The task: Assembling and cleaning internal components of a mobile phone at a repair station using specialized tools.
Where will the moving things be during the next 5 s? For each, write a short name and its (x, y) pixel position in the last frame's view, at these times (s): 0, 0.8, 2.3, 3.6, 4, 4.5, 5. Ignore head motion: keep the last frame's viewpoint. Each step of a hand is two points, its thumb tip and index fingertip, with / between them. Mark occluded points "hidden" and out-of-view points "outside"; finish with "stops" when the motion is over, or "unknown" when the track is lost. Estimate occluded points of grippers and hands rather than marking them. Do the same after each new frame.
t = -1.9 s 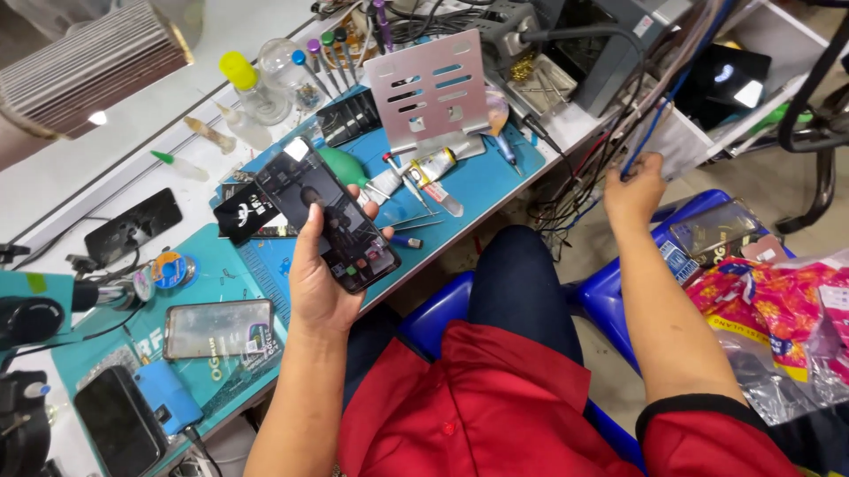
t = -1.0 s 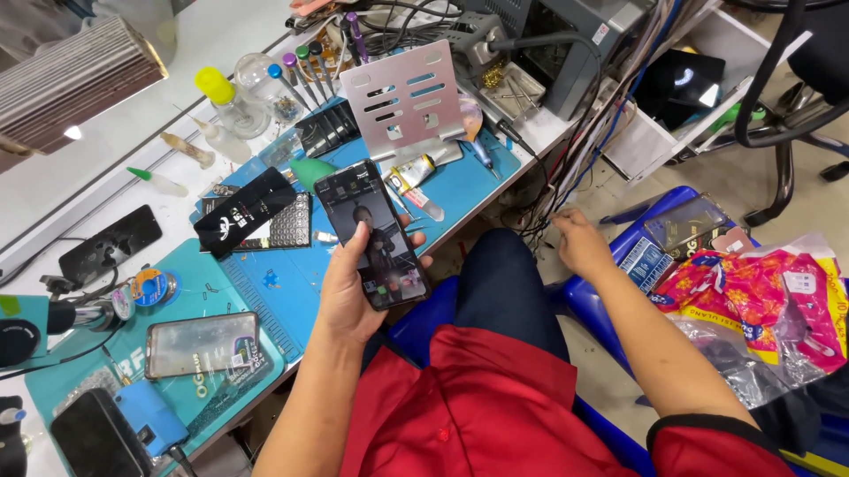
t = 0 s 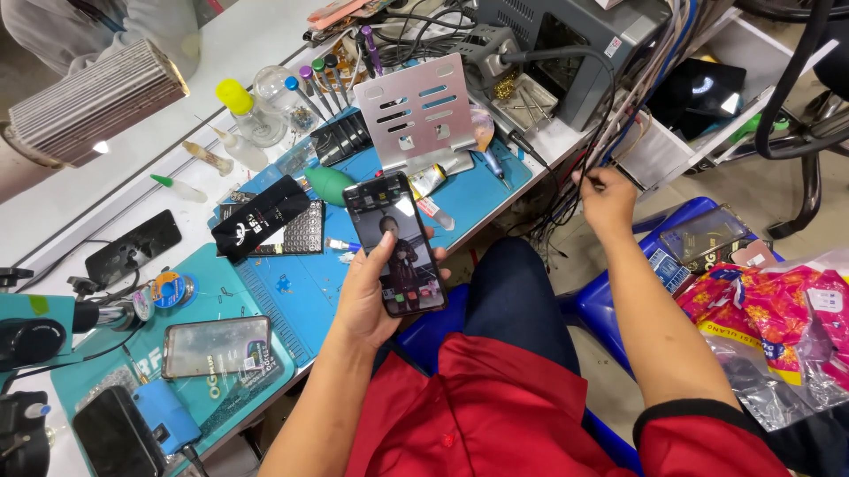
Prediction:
dark smartphone with child wallpaper: (395, 244) (573, 233) (487, 184) (342, 199) (301, 222) (284, 230) (274, 233)
white charging cable with label: hidden (630, 133) (647, 240) (633, 260) (449, 337) (362, 278) (356, 280)
black cable: (600, 139) (714, 147) (708, 118) hidden hidden hidden hidden
left hand: (393, 232)/(412, 225) (572, 222)/(585, 224) (484, 177)/(448, 140) (321, 191)/(358, 167) (259, 217)/(310, 187) (237, 228)/(291, 196) (226, 237)/(301, 201)
right hand: (578, 173)/(583, 173) (620, 189)/(613, 184) (694, 224)/(687, 223) (548, 255)/(523, 220) (378, 258)/(368, 279) (357, 269)/(355, 295) (351, 274)/(351, 300)

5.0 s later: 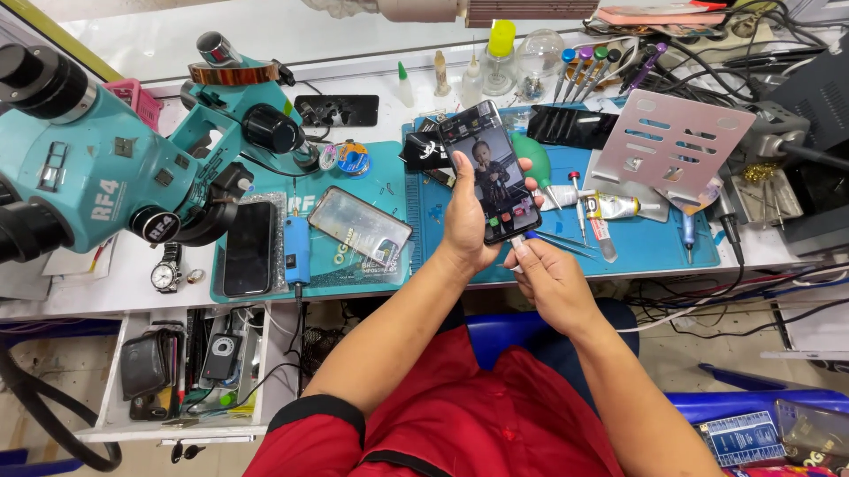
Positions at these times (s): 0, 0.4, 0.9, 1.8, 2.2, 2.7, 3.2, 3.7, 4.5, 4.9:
dark smartphone with child wallpaper: (491, 172) (486, 176) (487, 181) (492, 185) (495, 184) (496, 180) (508, 172) (499, 177) (507, 177) (510, 180)
white charging cable with label: (524, 253) (512, 257) (515, 285) (511, 277) (511, 286) (515, 284) (624, 315) (528, 279) stops
left hand: (457, 151)/(529, 160) (438, 162)/(526, 170) (432, 171)/(521, 174) (437, 174)/(530, 181) (437, 174)/(527, 181) (437, 170)/(524, 175) (473, 155)/(539, 153) (459, 158)/(525, 154) (463, 159)/(534, 156) (466, 160)/(537, 158)
right hand: (522, 245)/(505, 266) (510, 249)/(495, 269) (524, 251)/(501, 258) (507, 263)/(502, 274) (520, 253)/(509, 248) (529, 250)/(516, 248) (499, 252)/(524, 184) (560, 209)/(583, 211) (623, 220)/(598, 257) (638, 232)/(568, 242)

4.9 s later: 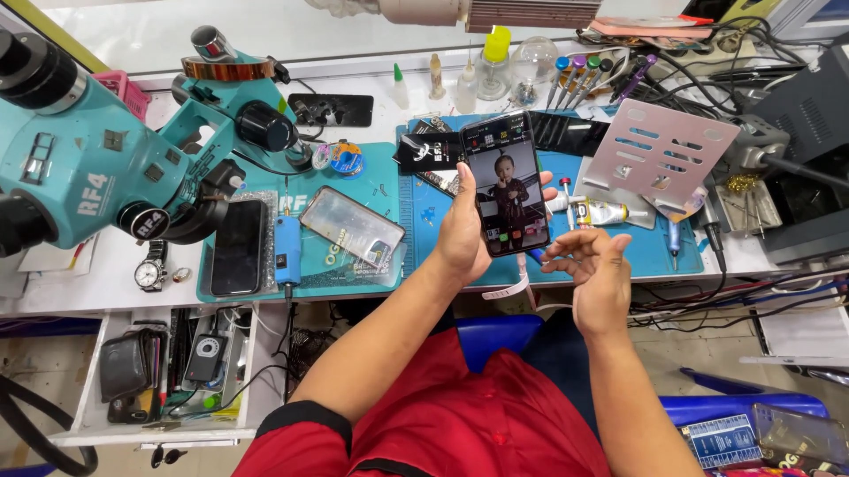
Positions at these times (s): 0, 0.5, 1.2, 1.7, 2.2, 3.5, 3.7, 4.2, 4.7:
dark smartphone with child wallpaper: (505, 184) (509, 193) (481, 200) (491, 206) (480, 188) (502, 182) (481, 181) (460, 174) (433, 193)
white charging cable with label: (527, 286) (528, 286) (515, 284) (562, 321) (524, 282) (517, 278) (516, 278) (507, 261) (476, 280)
blue-handled blade tool: (537, 254) hidden hidden hidden hidden hidden hidden (515, 233) (509, 227)
left hand: (463, 164)/(531, 163) (480, 172)/(469, 145) (422, 151)/(496, 130) (475, 201)/(459, 187) (383, 172)/(386, 158) (464, 180)/(500, 163) (430, 171)/(479, 162) (396, 160)/(448, 159) (376, 191)/(398, 185)
right hand: (629, 238)/(561, 246) (535, 241)/(534, 231) (501, 296)/(519, 274) (500, 243)/(534, 194) (478, 230)/(499, 170) (493, 221)/(528, 159) (496, 226)/(543, 170) (518, 244)/(512, 248) (522, 246)/(526, 233)

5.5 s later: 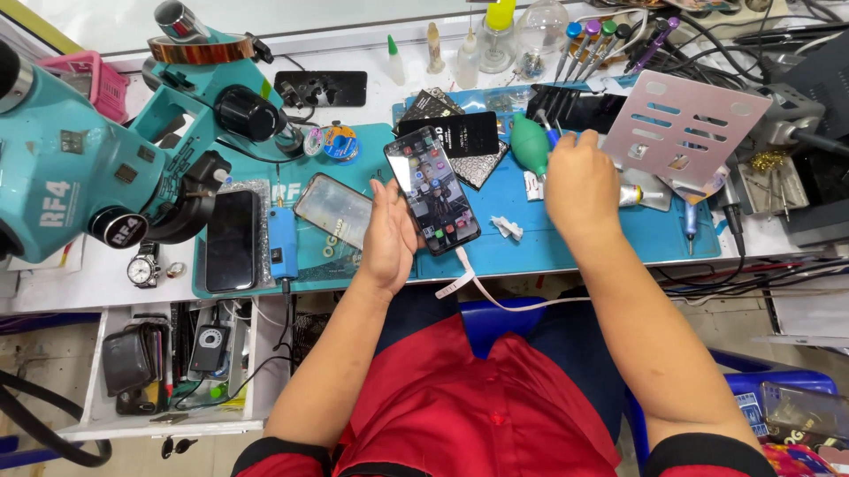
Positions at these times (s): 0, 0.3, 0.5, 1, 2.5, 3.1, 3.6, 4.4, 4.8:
dark smartphone with child wallpaper: (432, 191) (431, 195) (426, 192) (399, 192) (382, 195) (382, 197) (374, 204) (453, 225) (516, 222)
white charging cable with label: (476, 281) (472, 284) (469, 280) (450, 277) (441, 278) (437, 280) (435, 288) (489, 313) (533, 315)
blue-handled blade tool: (550, 134) (586, 135) stops
green rubber air blower: (529, 143) (521, 134) (517, 97) (501, 127) stops
small crumpled white scrap: (507, 228) (507, 228) (507, 228) (509, 229) (539, 161) (539, 161) (539, 161) hidden hidden
left hand: (371, 192)/(401, 180) (370, 198)/(401, 187) (364, 196)/(394, 185) (335, 194)/(374, 174) (314, 205)/(352, 186) (314, 204)/(354, 185) (308, 213)/(347, 192) (404, 219)/(426, 209) (512, 213)/(486, 188)
right hand: (555, 161)/(572, 147) (517, 159)/(543, 131) (518, 125)/(537, 83) (500, 225)/(500, 210) (459, 201)/(460, 197) (474, 212)/(477, 215) (442, 192)/(433, 196) (601, 231)/(617, 224) (635, 209)/(637, 187)

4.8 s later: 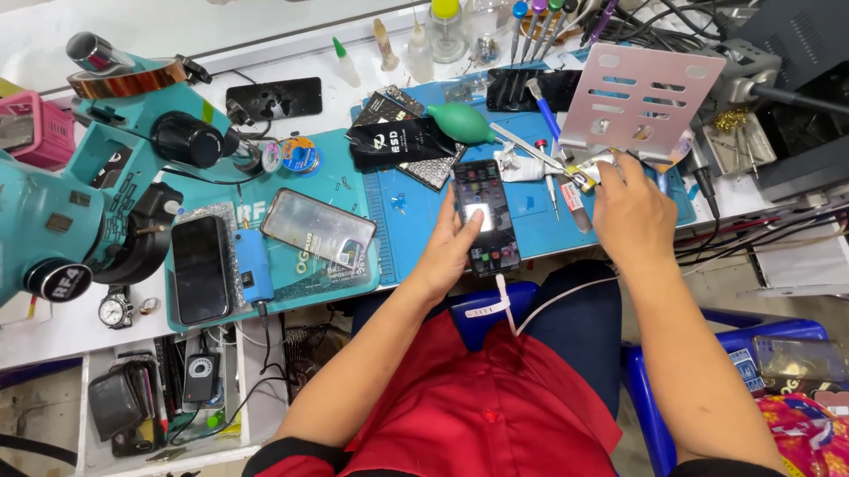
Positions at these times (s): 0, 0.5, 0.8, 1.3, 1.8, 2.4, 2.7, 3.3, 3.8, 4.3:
white charging cable with label: (509, 311) (502, 309) (504, 310) (515, 308) hidden hidden hidden hidden (551, 259) (551, 259)
yellow-labelled glue tube: (590, 171) (613, 184) (629, 193) stops
black ESD screen protector sheet: (401, 143) (401, 143) (401, 143) (401, 143) (382, 145) (373, 191) outside hidden hidden hidden
clear printed plastic film: (316, 268) (316, 268) (316, 268) (316, 268) (316, 268) (316, 268) (316, 268) (316, 268) (316, 268) (338, 282)
left hand: (478, 209)/(452, 185) (506, 238)/(464, 188) (483, 222)/(448, 190) (456, 218)/(413, 187) (398, 211)/(403, 214) (344, 225)/(340, 236) outside outside (19, 289)/(32, 311) (317, 279)/(311, 238)
right hand: (604, 188)/(602, 166) (621, 200)/(635, 193) (498, 236)/(530, 224) (466, 236)/(500, 206) (414, 181)/(393, 136) (397, 191)/(392, 173) (456, 172)/(452, 173) (467, 222)/(467, 214) (376, 227)/(374, 214) (364, 268)/(356, 232)

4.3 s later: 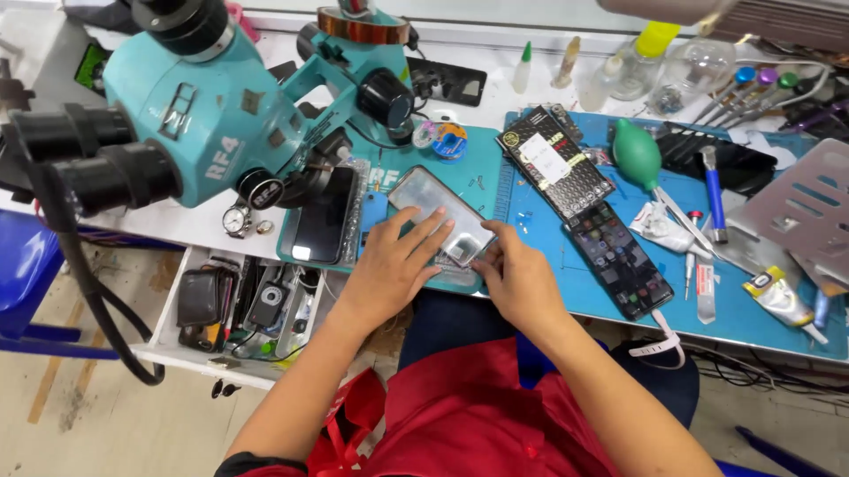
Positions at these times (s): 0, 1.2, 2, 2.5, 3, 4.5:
dark smartphone with child wallpaper: (618, 260) (618, 260) (618, 260) (608, 253) (631, 226) (647, 187)
white charging cable with label: (674, 342) (674, 342) (674, 342) (656, 380) (647, 345) (652, 298)
left hand: (435, 262)/(454, 223) (577, 365)/(592, 354) (582, 350)/(555, 359) (554, 290)/(552, 271) (643, 198)/(633, 135) (616, 131)/(618, 133)
right hand: (478, 267)/(485, 231) (721, 322)/(719, 317) (630, 311)/(668, 294) (605, 287)/(643, 267) (656, 259)/(640, 241) (697, 194)/(663, 195)

